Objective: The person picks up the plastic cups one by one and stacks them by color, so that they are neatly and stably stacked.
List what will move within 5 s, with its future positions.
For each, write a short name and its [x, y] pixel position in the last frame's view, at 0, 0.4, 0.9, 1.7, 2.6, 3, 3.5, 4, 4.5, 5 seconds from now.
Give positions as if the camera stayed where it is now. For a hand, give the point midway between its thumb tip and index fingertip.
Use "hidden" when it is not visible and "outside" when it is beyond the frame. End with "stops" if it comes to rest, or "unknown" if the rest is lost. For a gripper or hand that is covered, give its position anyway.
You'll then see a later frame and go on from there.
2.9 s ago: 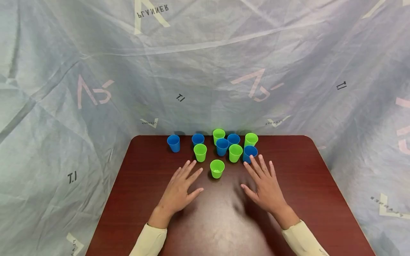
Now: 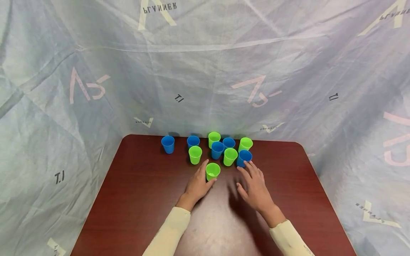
green plastic cup: [213, 171] [215, 174] [215, 176] [213, 184] [212, 190] [212, 195] [211, 198] [208, 202] [208, 206] [208, 210]
left hand: [212, 169] [214, 172] [214, 175] [212, 183] [210, 189] [211, 194] [211, 198] [208, 203] [208, 206] [207, 211]
right hand: [238, 176] [236, 175] [233, 173] [229, 167] [230, 161] [231, 160] [232, 157] stops

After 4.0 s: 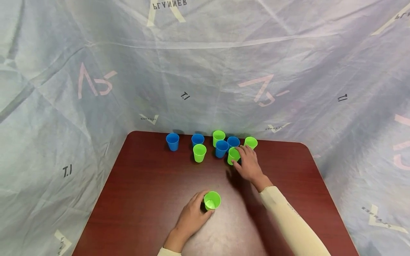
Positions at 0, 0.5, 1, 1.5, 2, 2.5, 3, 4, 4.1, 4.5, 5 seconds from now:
green plastic cup: [212, 201] [212, 204] [211, 208] stops
green plastic cup: [233, 156] [233, 156] [233, 156] [233, 156] [232, 158] [232, 159] [233, 157] [233, 160] [233, 161] [232, 162] [232, 167]
left hand: [211, 201] [211, 205] [210, 209] [210, 210] [211, 210] [210, 210] [211, 211] [212, 208] [212, 208] [213, 211] [213, 212]
right hand: [235, 154] [234, 153] [233, 155] [234, 156] [234, 155] [233, 154] [234, 154] [233, 160] [232, 161] [231, 162] [231, 169]

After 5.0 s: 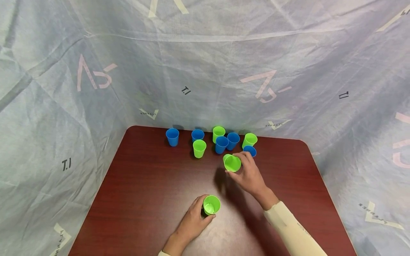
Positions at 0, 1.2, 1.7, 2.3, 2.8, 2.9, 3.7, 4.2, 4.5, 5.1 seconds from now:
green plastic cup: [232, 163] [228, 172] [228, 175] [225, 182] [221, 188] [221, 189] [216, 197] [214, 200] [213, 203] [213, 204]
right hand: [231, 165] [228, 174] [228, 176] [224, 181] [219, 187] [218, 188] [213, 197] [211, 201] [210, 203] [208, 206]

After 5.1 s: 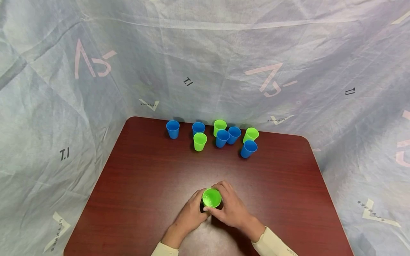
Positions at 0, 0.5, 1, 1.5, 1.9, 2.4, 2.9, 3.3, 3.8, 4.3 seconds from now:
right hand: [208, 200] [208, 201] [209, 199] [209, 197] [214, 188] [222, 176] [224, 171] [225, 169] [233, 162] [237, 158]

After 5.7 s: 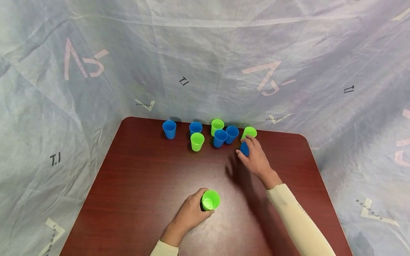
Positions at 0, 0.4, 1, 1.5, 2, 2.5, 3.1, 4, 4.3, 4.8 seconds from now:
right hand: [240, 147] [241, 143] [244, 137] [247, 134] [246, 131] [248, 131] [248, 131] [252, 130] stops

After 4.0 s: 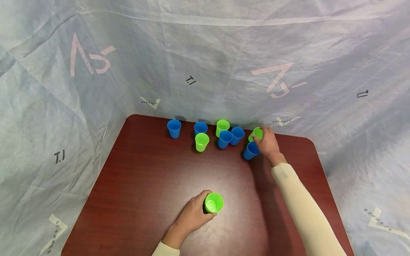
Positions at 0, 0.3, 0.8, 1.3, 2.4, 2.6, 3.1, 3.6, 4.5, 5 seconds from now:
green plastic cup: [256, 134] [257, 135] [258, 134] [259, 133] [258, 134] [257, 135] [257, 137] [256, 140] [254, 145] [253, 147]
right hand: [258, 132] [259, 132] [260, 132] [260, 130] [258, 133] [256, 134] [256, 137] [256, 141] [254, 147] [253, 150]

